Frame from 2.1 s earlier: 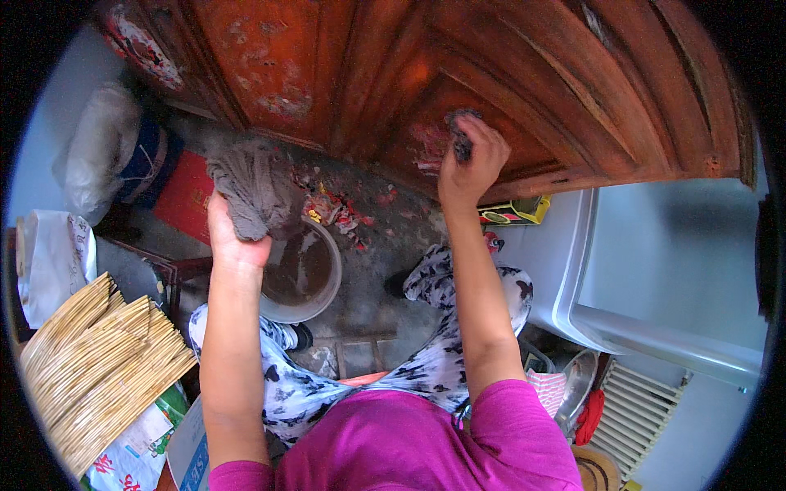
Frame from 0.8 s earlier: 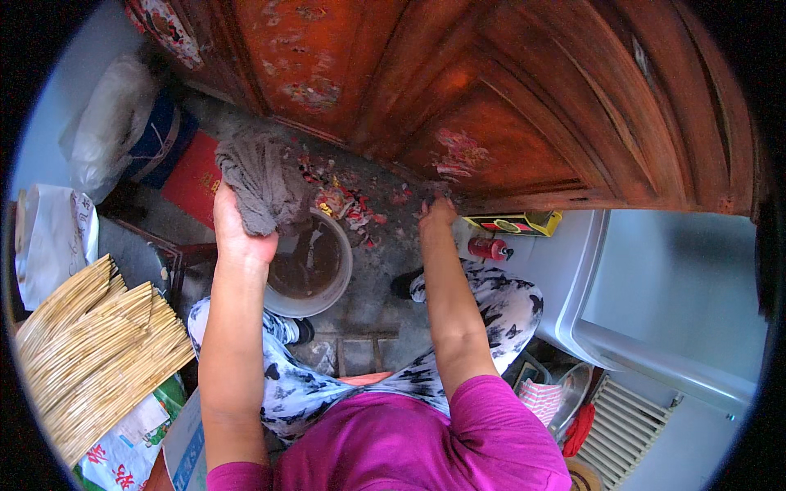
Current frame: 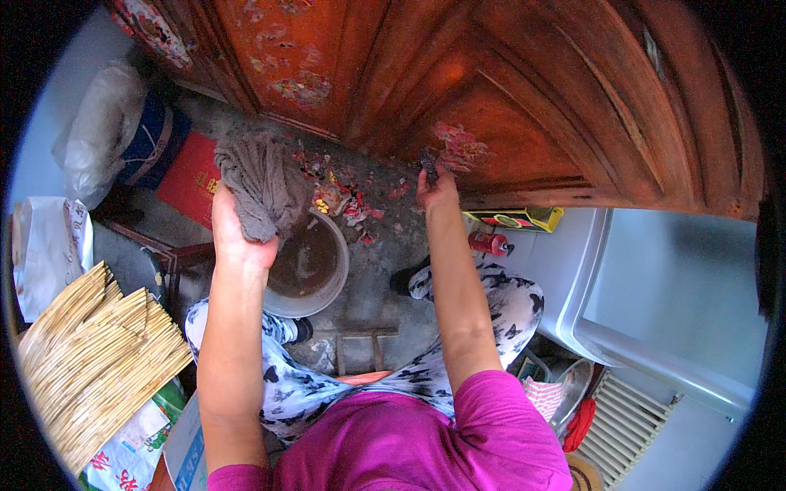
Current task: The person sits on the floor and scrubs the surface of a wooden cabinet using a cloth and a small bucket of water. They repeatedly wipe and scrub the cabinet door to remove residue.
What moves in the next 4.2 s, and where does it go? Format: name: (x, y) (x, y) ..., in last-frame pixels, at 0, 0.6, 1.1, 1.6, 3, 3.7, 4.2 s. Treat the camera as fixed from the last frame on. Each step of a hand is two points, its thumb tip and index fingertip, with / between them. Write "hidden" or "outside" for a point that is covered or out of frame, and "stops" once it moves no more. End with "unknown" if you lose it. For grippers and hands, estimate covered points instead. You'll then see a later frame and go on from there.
grey-brown cloth: (262, 184) (264, 183) (260, 184) (262, 183) (263, 181) (291, 185) (392, 231)
steel wool scrubber: (429, 167) (429, 178) (438, 173) (447, 167) (412, 160) (418, 161) (408, 174)
left hand: (233, 165)/(259, 145) (233, 164)/(258, 141) (229, 165)/(255, 144) (234, 162)/(259, 141) (233, 163)/(257, 141) (256, 144)/(294, 140) (395, 185)/(388, 172)
right hand: (440, 164)/(436, 160) (438, 172)/(432, 171) (449, 170)/(440, 169) (453, 166)/(446, 165) (424, 149)/(421, 152) (413, 156)/(422, 157) (405, 186)/(403, 159)

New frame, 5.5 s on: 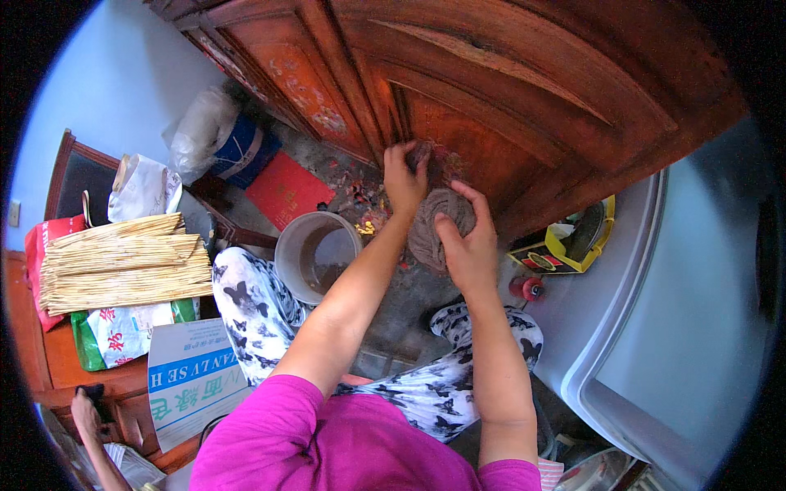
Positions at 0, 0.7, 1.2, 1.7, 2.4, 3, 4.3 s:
grey-brown cloth: (437, 225) (420, 249) (428, 252) (435, 250) (434, 252) (434, 258) (434, 269)
steel wool scrubber: (420, 156) (430, 170) (449, 164) (437, 171) (449, 185) (454, 183) (480, 223)
left hand: (425, 158)/(411, 145) (433, 173)/(427, 162) (448, 171)/(443, 161) (444, 171)/(438, 162) (454, 191)/(454, 179) (461, 182)/(458, 176) (466, 208)/(464, 210)
right hand: (439, 219)/(456, 188) (418, 262)/(430, 241) (425, 266)/(439, 245) (431, 258)/(450, 236) (433, 265)/(451, 246) (431, 269)/(449, 248) (430, 283)/(443, 272)

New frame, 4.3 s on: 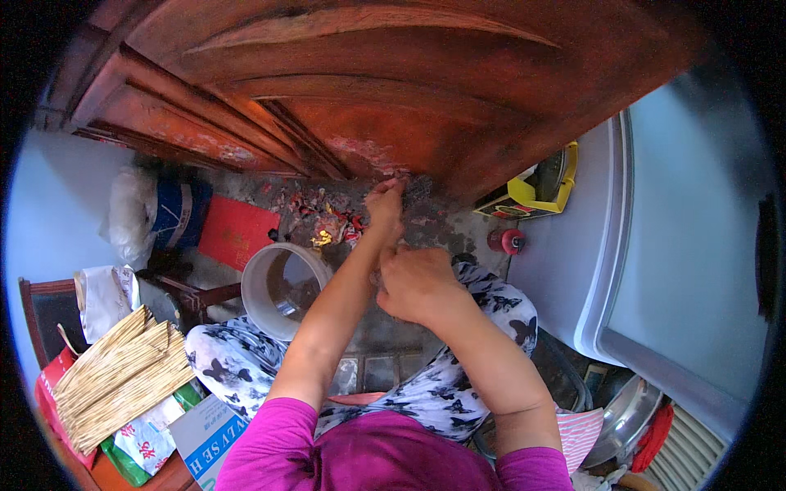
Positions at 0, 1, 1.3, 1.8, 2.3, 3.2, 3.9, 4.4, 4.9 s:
grey-brown cloth: (378, 275) (358, 282) (368, 280) (363, 283) (376, 268) (381, 263) (395, 264) (387, 268) (379, 272)
steel wool scrubber: (415, 189) (399, 195) (405, 190) (390, 187) (383, 195) (395, 195) (407, 186) (409, 185) (394, 193)
left hand: (393, 181)/(393, 183) (382, 183)/(381, 183) (387, 181)/(388, 181) (383, 179)/(380, 178) (373, 177)/(381, 178) (383, 176)/(389, 175) (391, 166)/(394, 171) (385, 170)/(389, 167) (383, 175)/(389, 171)
right hand: (380, 292)/(390, 272) (368, 295)/(374, 280) (374, 295)/(382, 269) (371, 295)/(379, 273) (376, 286)/(388, 256) (384, 281)/(396, 253) (395, 275)/(400, 244) (381, 286)/(389, 256) (381, 287)/(392, 257)

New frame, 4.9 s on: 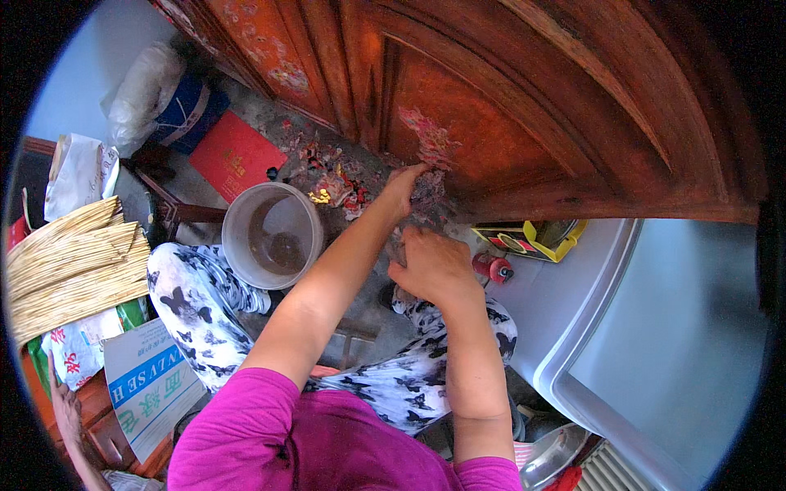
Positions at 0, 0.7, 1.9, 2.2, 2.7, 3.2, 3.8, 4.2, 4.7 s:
grey-brown cloth: (398, 252) (400, 253) (398, 253) (399, 254) (415, 252) (414, 250) (413, 246) stops
steel wool scrubber: (427, 187) (439, 179) (437, 178) (443, 198) (454, 198) (419, 201) (442, 193) (411, 193) (436, 192)
left hand: (426, 166)/(432, 165) (450, 174)/(427, 165) (445, 170)/(428, 161) (439, 168)/(424, 159) (446, 170)/(437, 172) (413, 178)/(406, 182) (431, 167)/(423, 171) (402, 172)/(401, 172) (430, 164)/(437, 171)
right hand: (396, 266)/(414, 243) (397, 265)/(416, 241) (396, 266)/(413, 240) (396, 264)/(413, 236) (411, 258)/(426, 238) (411, 258)/(428, 237) (410, 253)/(429, 232) stops

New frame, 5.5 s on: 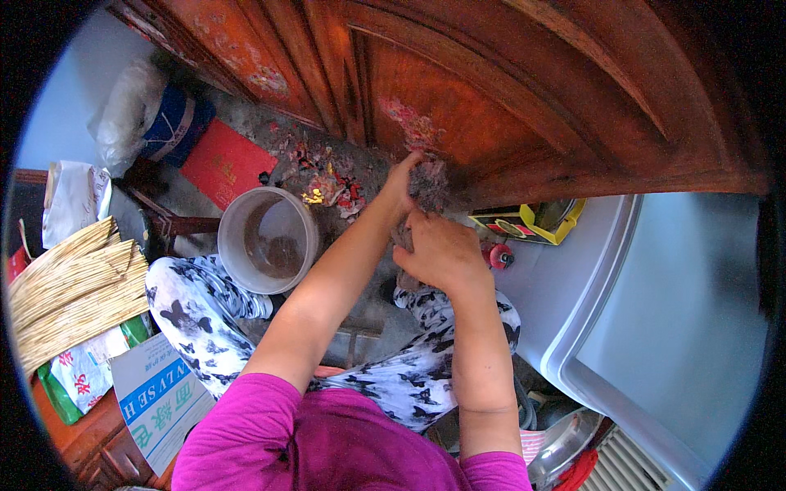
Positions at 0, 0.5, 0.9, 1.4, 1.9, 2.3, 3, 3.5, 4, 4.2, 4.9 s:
grey-brown cloth: (403, 239) (402, 234) (400, 238) (395, 241) (401, 240) (393, 237) (392, 241) (393, 273) stops
steel wool scrubber: (429, 182) (412, 175) (420, 163) (396, 154) (400, 131) (384, 133) (385, 129) (394, 125) stops
left hand: (418, 152)/(432, 163) (392, 155)/(405, 156) (410, 166)/(415, 151) (400, 153)/(397, 143) (397, 134)/(391, 123) (383, 135)/(381, 122) (379, 138)/(383, 123) (380, 104)/(382, 113) (387, 106)/(387, 112) (382, 105)/(383, 112) (381, 98)/(385, 107)
right hand: (401, 250)/(418, 223) (399, 247)/(417, 218) (399, 252)/(418, 228) (396, 252)/(415, 228) (399, 252)/(418, 231) (392, 249)/(410, 224) (390, 251)/(407, 225) stops

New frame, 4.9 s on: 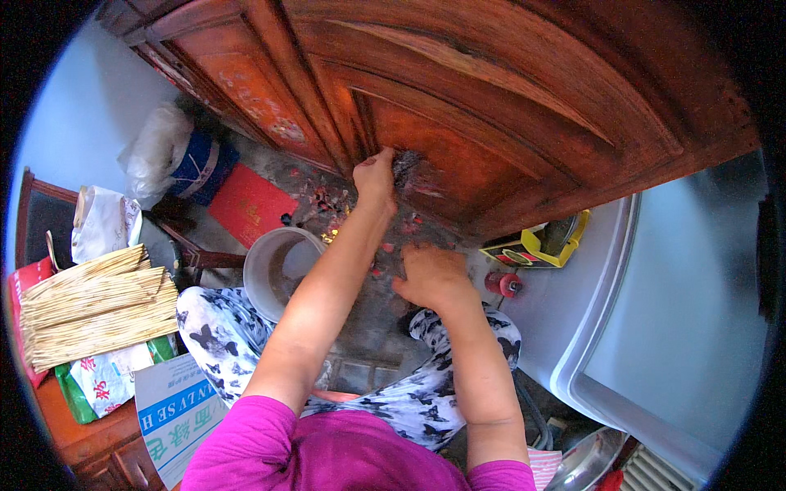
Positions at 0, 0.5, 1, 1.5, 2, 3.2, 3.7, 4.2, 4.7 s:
steel wool scrubber: (407, 167) (392, 206) (417, 175) (404, 178) (397, 182) (377, 178) (388, 169) (387, 171) (397, 174)
left hand: (390, 145)/(395, 153) (393, 183)/(388, 188) (394, 149)/(398, 155) (388, 154)/(389, 159) (386, 155)/(387, 161) (347, 167)/(363, 170) (395, 170)/(382, 159) (389, 176)/(379, 164) (393, 178)/(388, 166)

